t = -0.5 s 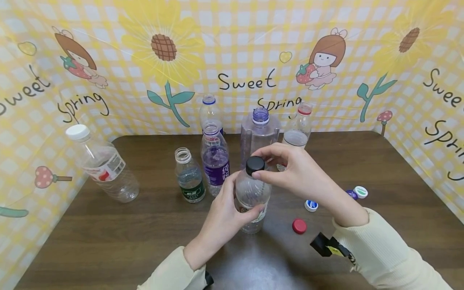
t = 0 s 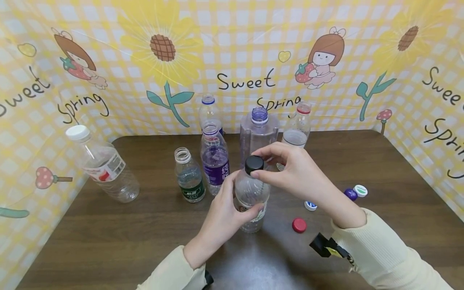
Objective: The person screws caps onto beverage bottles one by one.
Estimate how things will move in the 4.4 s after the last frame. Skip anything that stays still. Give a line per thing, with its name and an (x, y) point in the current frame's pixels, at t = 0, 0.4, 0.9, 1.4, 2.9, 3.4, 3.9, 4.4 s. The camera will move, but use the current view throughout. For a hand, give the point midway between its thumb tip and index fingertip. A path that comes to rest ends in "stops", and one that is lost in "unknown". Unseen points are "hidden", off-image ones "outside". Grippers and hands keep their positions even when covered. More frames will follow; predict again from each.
clear tea bottle with white label: (252, 198) (252, 198) (252, 198) (239, 202) (141, 176) (145, 174) (145, 170) (144, 170)
black bottle cap: (254, 164) (254, 164) (255, 165) (238, 169) (118, 140) (125, 140) (123, 136) (123, 136)
left hand: (244, 187) (244, 187) (244, 188) (231, 191) (128, 164) (131, 161) (130, 158) (128, 159)
right hand: (246, 166) (246, 166) (249, 164) (291, 161) (351, 188) stops

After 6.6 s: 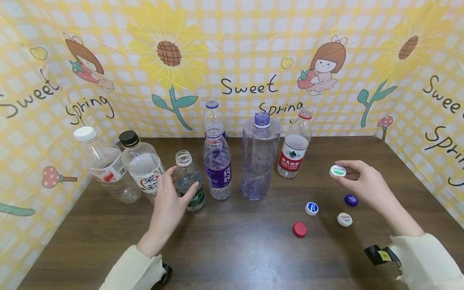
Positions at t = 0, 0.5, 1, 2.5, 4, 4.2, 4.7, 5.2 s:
small bottle with green label: (189, 184) (200, 189) (226, 199) (253, 210) stops
white cap with green logo: (338, 171) (328, 167) (307, 163) (259, 183) (257, 191) stops
left hand: (180, 175) (189, 181) (216, 190) (246, 204) stops
right hand: (324, 169) (315, 165) (295, 163) (249, 182) (247, 188) (248, 188) (246, 190) (247, 192)

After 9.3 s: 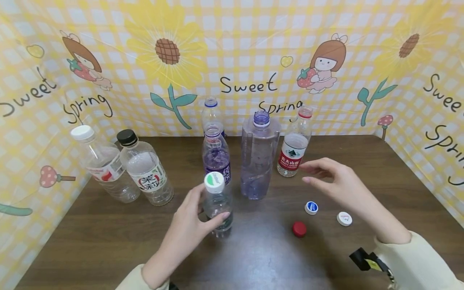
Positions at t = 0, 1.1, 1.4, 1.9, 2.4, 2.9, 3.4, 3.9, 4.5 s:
small bottle with green label: (218, 209) (131, 208) (114, 207) (103, 205) (103, 203) stops
white cap with green logo: (214, 181) (109, 184) (89, 183) (79, 182) (80, 181) stops
purple bottle cap: (350, 199) (350, 199) (351, 198) (350, 196) (350, 196) (350, 196) (350, 197) (351, 195) (354, 186)
left hand: (211, 197) (121, 202) (104, 200) (91, 195) (90, 193) (91, 192) (86, 190) (81, 186) (149, 175)
right hand: (293, 173) (338, 181) (343, 187) (340, 191) (341, 196) (341, 196) (341, 196) (342, 196) (343, 185)

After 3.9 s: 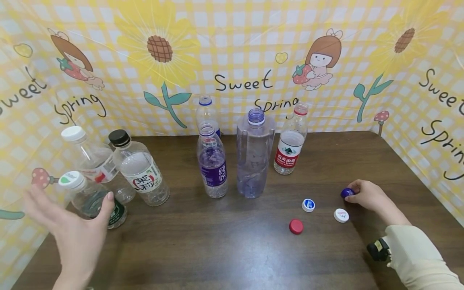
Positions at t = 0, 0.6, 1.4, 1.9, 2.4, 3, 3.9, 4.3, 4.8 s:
bottle with purple label: (212, 164) (212, 164) (212, 164) (212, 164) (212, 166) (213, 179) (244, 201) stops
purple bottle cap: (347, 193) (350, 183) (330, 168) (322, 170) (320, 171) (321, 165) (300, 164) (296, 165) (290, 162)
left hand: (72, 189) (142, 176) (199, 161) (199, 158) (200, 160) (201, 173) (233, 196) stops
right hand: (338, 193) (339, 182) (318, 169) (310, 171) (308, 172) (309, 165) (288, 164) (284, 164) (277, 163)

